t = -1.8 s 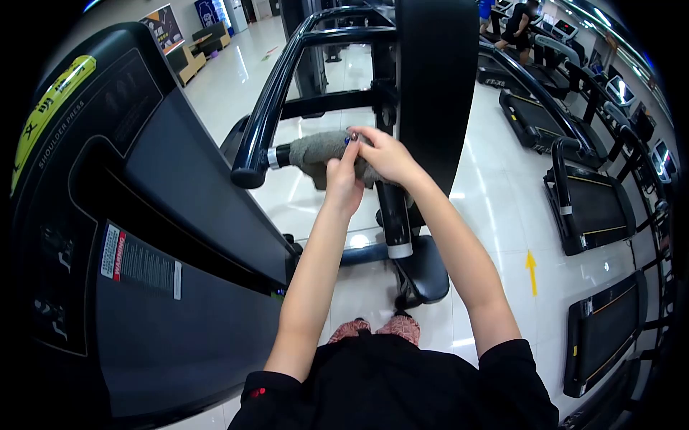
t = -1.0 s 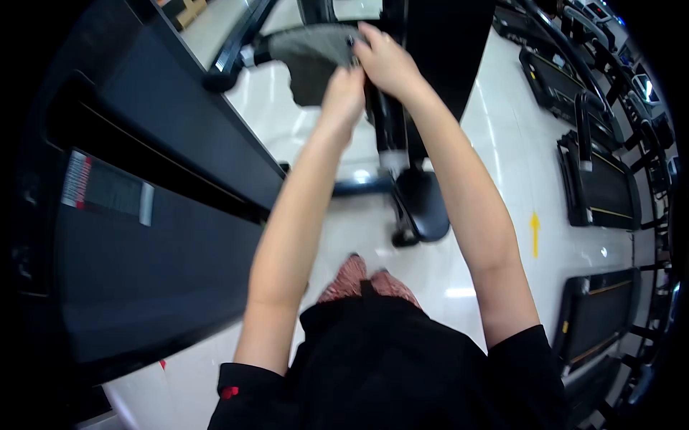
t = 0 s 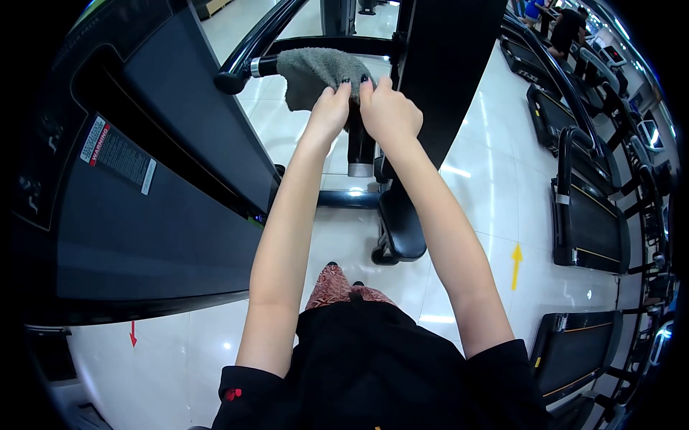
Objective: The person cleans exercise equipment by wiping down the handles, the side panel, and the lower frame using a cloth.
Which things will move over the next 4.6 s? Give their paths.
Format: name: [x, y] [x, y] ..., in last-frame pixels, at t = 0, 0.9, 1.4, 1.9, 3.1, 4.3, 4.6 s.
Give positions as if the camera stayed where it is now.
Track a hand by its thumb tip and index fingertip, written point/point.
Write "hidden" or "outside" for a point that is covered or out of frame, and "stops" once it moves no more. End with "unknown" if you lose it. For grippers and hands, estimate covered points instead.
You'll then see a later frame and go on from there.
grey cleaning cloth: [320, 73] [340, 90] [353, 101] [345, 74] [361, 161] [273, 61] [278, 59]
left hand: [345, 82]/[345, 97] [347, 73]/[358, 75] [333, 82]/[329, 81] [354, 80]/[352, 76] [360, 194]/[345, 168] [272, 80]/[287, 77] [275, 77]/[287, 71]
right hand: [368, 83]/[383, 94] [348, 79]/[347, 82] [378, 86]/[380, 90] [355, 63]/[354, 60] [361, 166]/[380, 145] [247, 70]/[268, 63] [246, 62]/[270, 64]

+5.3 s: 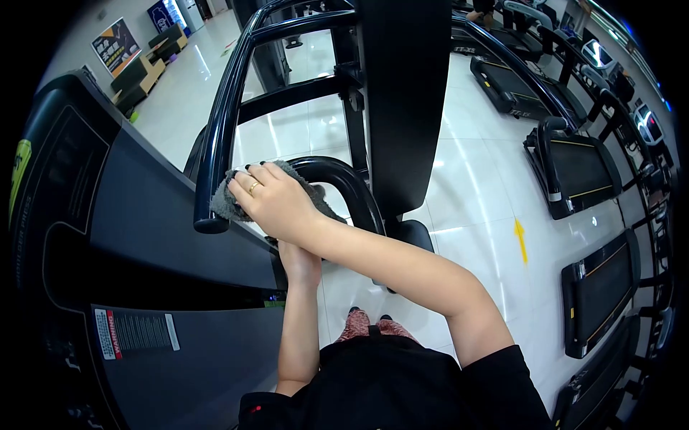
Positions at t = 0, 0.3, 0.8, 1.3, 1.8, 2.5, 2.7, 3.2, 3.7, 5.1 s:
grey cleaning cloth: [264, 191] [281, 185] [347, 203] [348, 223] [354, 287] outside outside outside outside [171, 396]
left hand: [283, 219]/[291, 204] [319, 230]/[322, 214] [353, 243]/[358, 240] [366, 248]/[359, 246] [375, 322]/[369, 309] outside outside outside outside [153, 415]/[154, 413]
right hand: [246, 200]/[240, 182] [267, 212]/[256, 196] [353, 235]/[352, 204] [366, 216]/[374, 192] [359, 320]/[352, 310] outside outside outside outside [171, 401]/[169, 391]

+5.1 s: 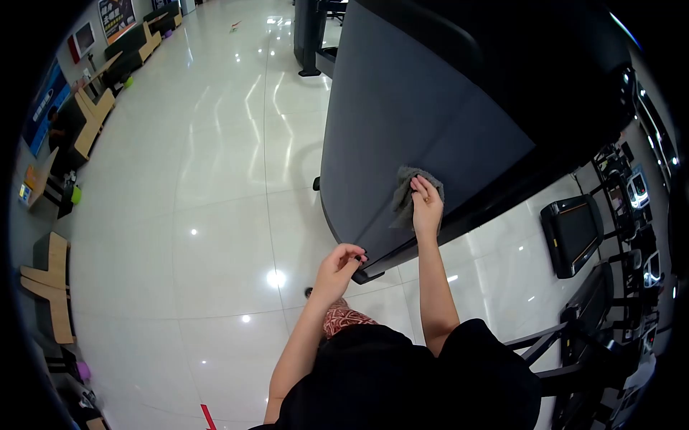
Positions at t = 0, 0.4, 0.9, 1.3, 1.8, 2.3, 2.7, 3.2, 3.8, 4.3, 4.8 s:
grey cleaning cloth: [410, 191] [385, 176] [379, 89] [380, 88] [371, 51] [366, 49] [341, 95] [365, 60] [383, 98] [339, 68] [337, 41]
left hand: [356, 260]/[362, 253] [309, 211]/[315, 205] [339, 129]/[350, 118] [358, 120]/[366, 113] [357, 71]/[352, 75] [358, 60]/[359, 72] [325, 97]/[322, 105] [341, 64]/[360, 60] [357, 100]/[385, 96] [330, 76]/[340, 78] [327, 60]/[336, 42]
right hand: [417, 192]/[418, 177] [393, 171]/[392, 161] [402, 89]/[411, 78] [355, 86]/[364, 70] [372, 47]/[388, 41] [366, 38]/[371, 34] [334, 88]/[339, 83] [374, 68]/[382, 60] [393, 101]/[402, 99] [329, 66]/[339, 60] [334, 48]/[346, 41]

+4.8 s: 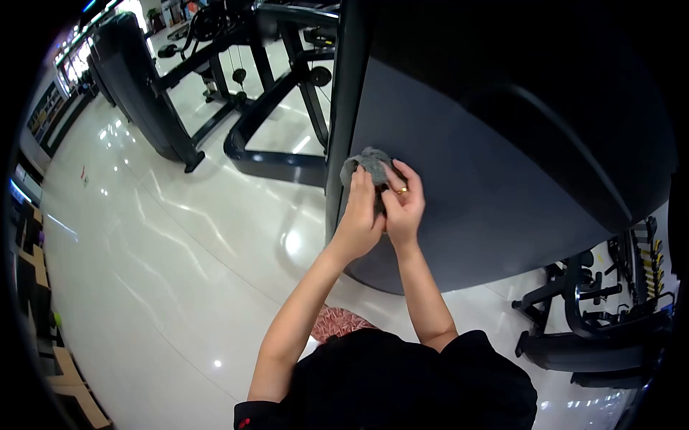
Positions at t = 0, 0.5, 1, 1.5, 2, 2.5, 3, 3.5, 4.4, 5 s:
grey cleaning cloth: [368, 168] [406, 92] [444, 62] [453, 49] [427, 66] [355, 113] [273, 140] [226, 132] [279, 120] [320, 161]
left hand: [382, 211]/[368, 170] [416, 159]/[408, 97] [458, 144]/[460, 69] [453, 132]/[465, 64] [407, 123]/[424, 74] [328, 157]/[344, 115] [258, 152]/[267, 138] [222, 140]/[225, 131] [290, 83]/[292, 82] [328, 161]/[334, 162]
right hand: [387, 189]/[393, 163] [413, 132]/[433, 109] [458, 106]/[494, 81] [444, 96]/[491, 66] [425, 111]/[452, 82] [353, 141]/[363, 123] [272, 155]/[286, 140] [238, 141]/[250, 129] [280, 155]/[289, 152] [303, 166]/[317, 154]

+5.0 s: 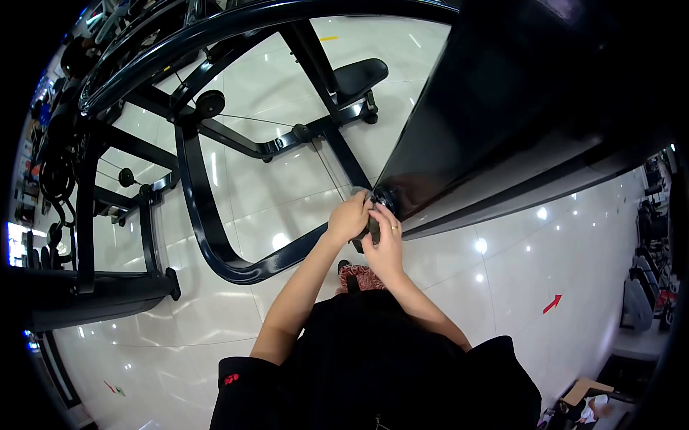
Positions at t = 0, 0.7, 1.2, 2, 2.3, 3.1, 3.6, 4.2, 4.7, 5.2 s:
grey cleaning cloth: [368, 211] [359, 203] [333, 232] [350, 225] [357, 225] [359, 221] [361, 221] [373, 204] [366, 209] [360, 225]
left hand: [369, 200]/[365, 192] [358, 222]/[360, 210] [321, 233]/[312, 231] [347, 212]/[340, 214] [359, 205]/[352, 207] [368, 211]/[371, 201] [372, 219]/[366, 202] [368, 225]/[373, 200] [360, 231]/[368, 198] [369, 230]/[366, 204]
right hand: [370, 235]/[373, 212] [343, 224]/[344, 204] [331, 238]/[353, 243] [356, 217]/[357, 220] [370, 204]/[374, 215] [370, 205]/[373, 218] [375, 202]/[384, 225] [383, 212]/[384, 226] [376, 212]/[375, 221] [377, 201]/[381, 226]

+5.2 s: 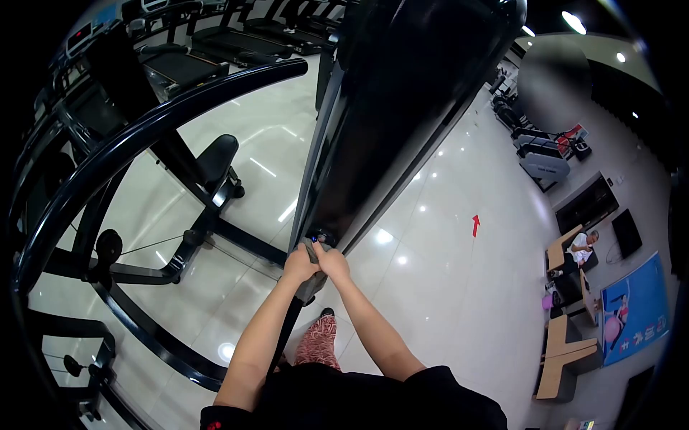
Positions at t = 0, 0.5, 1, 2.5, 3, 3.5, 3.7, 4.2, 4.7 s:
grey cleaning cloth: [312, 269] [308, 267] [302, 281] [316, 263] [311, 243] [315, 251] [315, 246] [315, 250] [308, 251]
left hand: [322, 267]/[304, 251] [318, 264]/[308, 251] [303, 280]/[300, 266] [312, 285]/[302, 260] [308, 284]/[301, 260] [308, 293]/[306, 268] stops
right hand: [315, 241]/[326, 259] [318, 242]/[327, 259] [312, 263]/[312, 273] [335, 257]/[340, 251] [310, 251]/[310, 234] [318, 258]/[326, 238] [313, 251]/[318, 233] unknown

